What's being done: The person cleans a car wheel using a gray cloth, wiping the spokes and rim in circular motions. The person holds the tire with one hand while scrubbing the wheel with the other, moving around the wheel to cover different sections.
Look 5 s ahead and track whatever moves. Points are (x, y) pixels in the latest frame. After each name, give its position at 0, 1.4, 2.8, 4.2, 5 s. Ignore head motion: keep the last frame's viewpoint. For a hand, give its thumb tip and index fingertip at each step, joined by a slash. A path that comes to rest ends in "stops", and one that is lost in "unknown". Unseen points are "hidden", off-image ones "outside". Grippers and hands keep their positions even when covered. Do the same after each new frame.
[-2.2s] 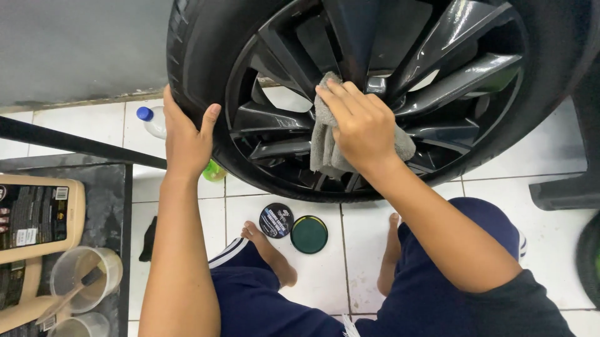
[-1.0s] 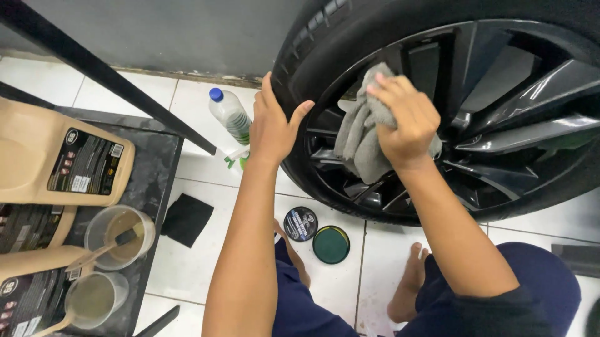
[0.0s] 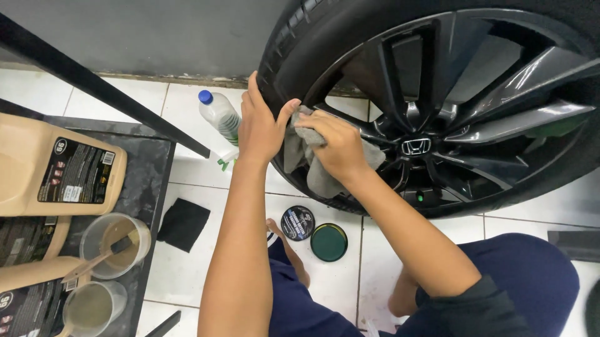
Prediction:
gray microfiber cloth: (317, 153) (378, 126) (440, 102) (439, 98) (445, 119)
right hand: (311, 130)/(297, 123) (369, 82)/(360, 90) (461, 63)/(465, 54) (436, 71)/(452, 56) (451, 92)/(455, 66)

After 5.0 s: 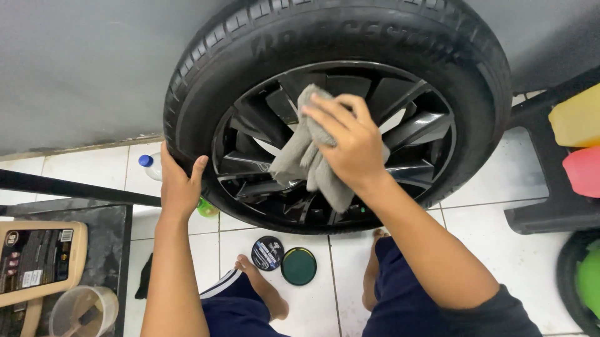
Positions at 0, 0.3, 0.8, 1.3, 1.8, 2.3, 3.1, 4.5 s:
gray microfiber cloth: (316, 150) (314, 154) (317, 166) (341, 164) (345, 157) (356, 154) (354, 185) (315, 124)
right hand: (318, 125)/(305, 108) (322, 133)/(317, 106) (330, 134)/(333, 103) (337, 157)/(331, 125) (351, 150)/(345, 122) (358, 147)/(353, 115) (345, 158)/(339, 138) (311, 98)/(297, 94)

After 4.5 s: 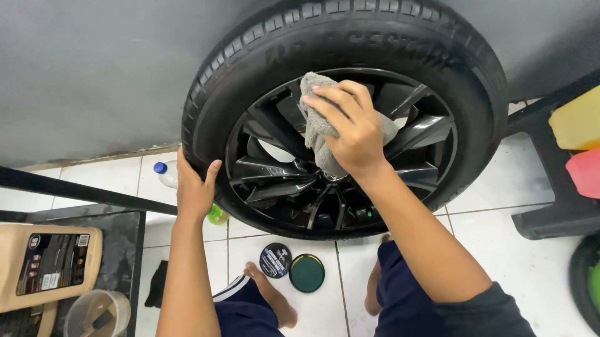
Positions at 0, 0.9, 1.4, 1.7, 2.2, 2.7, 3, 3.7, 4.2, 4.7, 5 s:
gray microfiber cloth: (323, 125) (361, 135) (364, 135) (370, 139) (379, 146) (396, 146) (380, 164) (408, 138) (395, 147) (374, 175) (396, 144)
right hand: (320, 102)/(307, 98) (377, 100)/(376, 80) (380, 106)/(381, 83) (387, 116)/(389, 89) (393, 127)/(392, 105) (419, 119)/(416, 97) (378, 149)/(375, 126) (432, 112)/(425, 93) (411, 122)/(407, 106) (365, 156)/(362, 146) (419, 123)/(417, 101)

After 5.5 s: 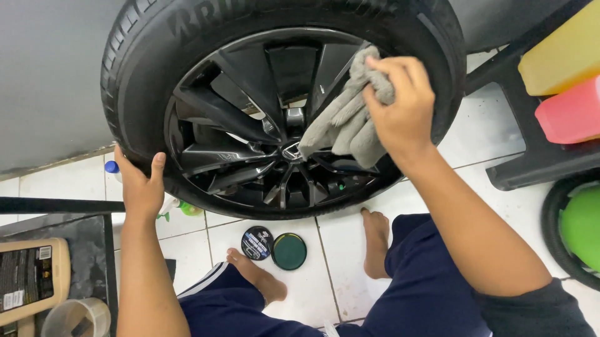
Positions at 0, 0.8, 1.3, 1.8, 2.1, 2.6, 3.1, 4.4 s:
gray microfiber cloth: (352, 110) (334, 164) (329, 159) (332, 163) (332, 164) (343, 160) (356, 146) (379, 101)
right hand: (375, 83)/(369, 64) (331, 139)/(327, 127) (326, 140)/(326, 126) (325, 153)/(321, 132) (333, 141)/(327, 123) (344, 158)/(330, 132) (364, 129)/(342, 124) (407, 87)/(386, 70)

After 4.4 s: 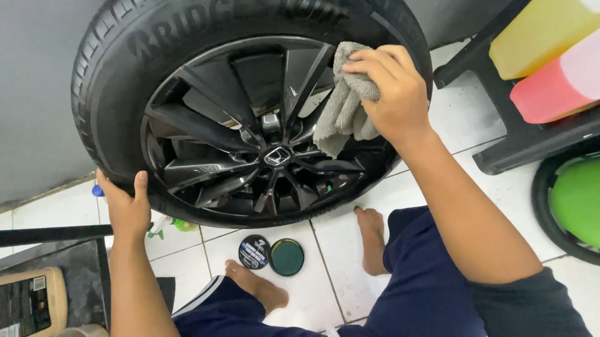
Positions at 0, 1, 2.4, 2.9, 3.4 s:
gray microfiber cloth: (348, 99) (354, 140) (341, 147) stops
right hand: (373, 83)/(350, 68) (368, 125)/(360, 111) (349, 134)/(342, 123) (352, 134)/(345, 124) (337, 136)/(335, 130)

